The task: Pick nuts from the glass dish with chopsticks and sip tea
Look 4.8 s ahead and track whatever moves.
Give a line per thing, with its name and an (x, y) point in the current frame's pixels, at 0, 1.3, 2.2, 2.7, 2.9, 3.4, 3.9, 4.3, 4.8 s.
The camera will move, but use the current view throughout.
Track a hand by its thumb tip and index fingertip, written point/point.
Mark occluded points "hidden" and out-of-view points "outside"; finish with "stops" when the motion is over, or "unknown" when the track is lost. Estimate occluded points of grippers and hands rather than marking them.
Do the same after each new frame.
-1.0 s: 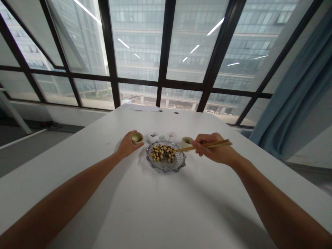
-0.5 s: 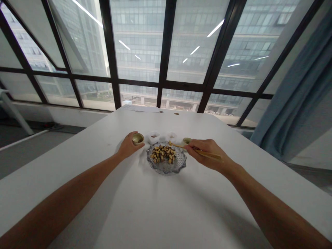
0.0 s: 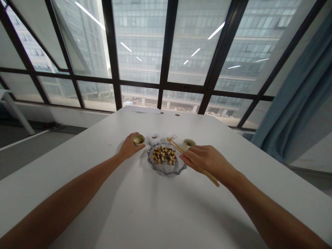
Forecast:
wooden chopsticks: (193, 162) (206, 138) (203, 145) (202, 143) (198, 145) (201, 148) (197, 147) (191, 153) (198, 147)
pale nut: (169, 139) (166, 133) (179, 132) (179, 134) (178, 134) hidden hidden hidden hidden
left hand: (144, 145)/(139, 134) (143, 141)/(136, 133) (156, 139)/(154, 128) (173, 142)/(174, 129) (174, 143)/(175, 129) (163, 138)/(162, 129) (141, 141)/(136, 132) stops
right hand: (181, 157)/(187, 161) (199, 130)/(200, 139) (194, 140)/(195, 145) (195, 138)/(196, 144) (191, 141)/(191, 145) (193, 137)/(195, 149) (187, 140)/(192, 150) (181, 149)/(186, 159) (190, 139)/(191, 150)

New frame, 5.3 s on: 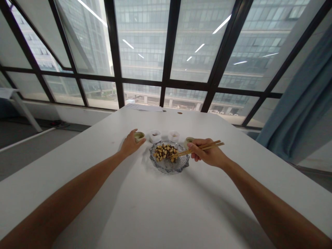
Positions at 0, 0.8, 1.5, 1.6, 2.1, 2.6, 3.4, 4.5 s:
wooden chopsticks: (198, 149) (201, 151) (201, 159) (201, 156) (208, 137) (198, 148) (191, 143) (185, 149)
small dark nut: hidden (169, 141) (168, 140) (169, 140) (171, 139) (167, 132) hidden hidden
left hand: (144, 139)/(138, 130) (145, 140)/(137, 131) (144, 143)/(139, 131) (144, 141)/(137, 131) (154, 137)/(152, 126) (156, 139)/(158, 126) (156, 137)/(153, 128) (143, 140)/(136, 129)
right hand: (186, 145)/(192, 156) (189, 143)/(194, 154) (188, 151)/(191, 158) (189, 149)/(194, 158) (202, 126)/(200, 137) (192, 139)/(190, 148) (186, 134)/(184, 144) (176, 141)/(181, 152)

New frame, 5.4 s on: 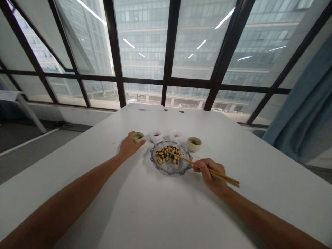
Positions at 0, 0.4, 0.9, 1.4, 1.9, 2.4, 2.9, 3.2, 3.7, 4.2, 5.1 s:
wooden chopsticks: (205, 169) (199, 181) (204, 166) (204, 161) (203, 163) (203, 162) (203, 158) (197, 150) (188, 136) (201, 144) (199, 146)
left hand: (144, 140)/(134, 133) (144, 141)/(135, 133) (144, 141)/(136, 133) (144, 141)/(136, 133) (146, 145)/(142, 132) (143, 141)/(135, 133) (158, 138)/(153, 126) (157, 140)/(158, 126) (158, 139)/(157, 126) (149, 138)/(146, 130) (143, 139)/(137, 131)
right hand: (197, 160)/(195, 166) (190, 183)/(187, 178) (200, 158)/(196, 165) (206, 151)/(199, 159) (203, 154)/(197, 162) (204, 153)/(197, 160) (205, 150)/(199, 157) (195, 144)/(191, 150) (186, 128)/(184, 138) (196, 135)/(195, 146) (193, 138)/(192, 146)

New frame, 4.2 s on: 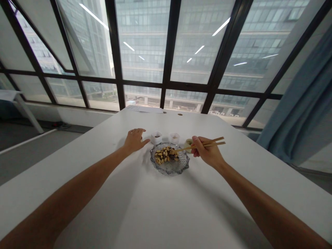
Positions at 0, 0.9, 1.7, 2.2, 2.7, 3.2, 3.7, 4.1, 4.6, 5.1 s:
wooden chopsticks: (198, 146) (196, 148) (200, 146) (203, 143) (200, 146) (207, 140) (209, 140) (204, 135) (238, 145) (222, 152)
small dark nut: hidden hidden hidden hidden hidden (173, 144) (175, 142) (172, 134) (199, 140) hidden
left hand: (149, 139)/(146, 132) (143, 141)/(137, 133) (143, 141)/(134, 132) (143, 141)/(135, 134) (144, 146)/(140, 135) (148, 142)/(142, 131) (158, 141)/(162, 128) (158, 142)/(158, 129) (192, 150)/(191, 138) (193, 155)/(192, 144)
right hand: (193, 137)/(192, 148) (190, 140)/(189, 148) (197, 135)/(196, 146) (202, 131)/(199, 142) (198, 134)/(196, 146) (209, 127)/(206, 138) (212, 127)/(208, 139) (204, 124)/(198, 135) (243, 131)/(232, 144) (215, 147)/(216, 156)

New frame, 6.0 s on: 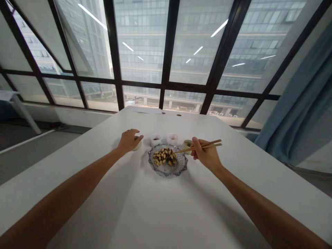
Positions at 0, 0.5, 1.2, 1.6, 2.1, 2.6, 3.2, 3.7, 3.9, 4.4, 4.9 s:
wooden chopsticks: (196, 148) (201, 148) (197, 156) (199, 161) (192, 169) (197, 162) (198, 158) (201, 156) (204, 153) (210, 146) (206, 141)
pale nut: hidden hidden hidden hidden hidden hidden hidden (171, 151) (174, 144) (181, 135) hidden
left hand: (142, 136)/(140, 133) (140, 139)/(134, 134) (142, 143)/(133, 136) (143, 146)/(135, 136) (143, 149)/(138, 137) (143, 150)/(139, 137) (144, 142)/(137, 133) (154, 140)/(155, 128) (161, 138)/(158, 129) (172, 143)/(177, 129) (171, 142)/(171, 130)
right hand: (192, 137)/(191, 149) (197, 137)/(196, 149) (202, 147)/(198, 155) (203, 151)/(195, 158) (195, 164)/(187, 168) (201, 153)/(192, 159) (203, 149)/(196, 157) (208, 147)/(199, 155) (213, 145)/(204, 152) (218, 138)/(207, 145) (207, 128)/(201, 140)

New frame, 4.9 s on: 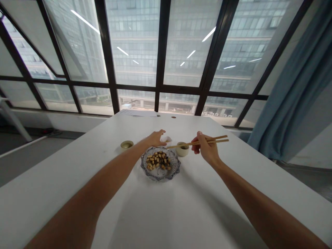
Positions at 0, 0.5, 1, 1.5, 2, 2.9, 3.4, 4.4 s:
wooden chopsticks: (198, 143) (190, 149) (188, 152) (189, 152) (194, 146) (197, 143) (194, 144) (223, 145)
small dark nut: hidden hidden hidden hidden hidden (166, 150) (162, 149) (187, 141)
left hand: (165, 145)/(165, 133) (137, 142)/(134, 138) (134, 143)/(129, 138) (134, 143)/(129, 138) (136, 146)/(130, 139) (133, 146)/(128, 138) (150, 146)/(153, 134) (183, 152)/(182, 138)
right hand: (197, 131)/(193, 143) (186, 139)/(185, 148) (182, 144)/(185, 155) (183, 144)/(185, 154) (193, 133)/(192, 146) (197, 131)/(194, 143) (196, 133)/(191, 144) (225, 133)/(217, 144)

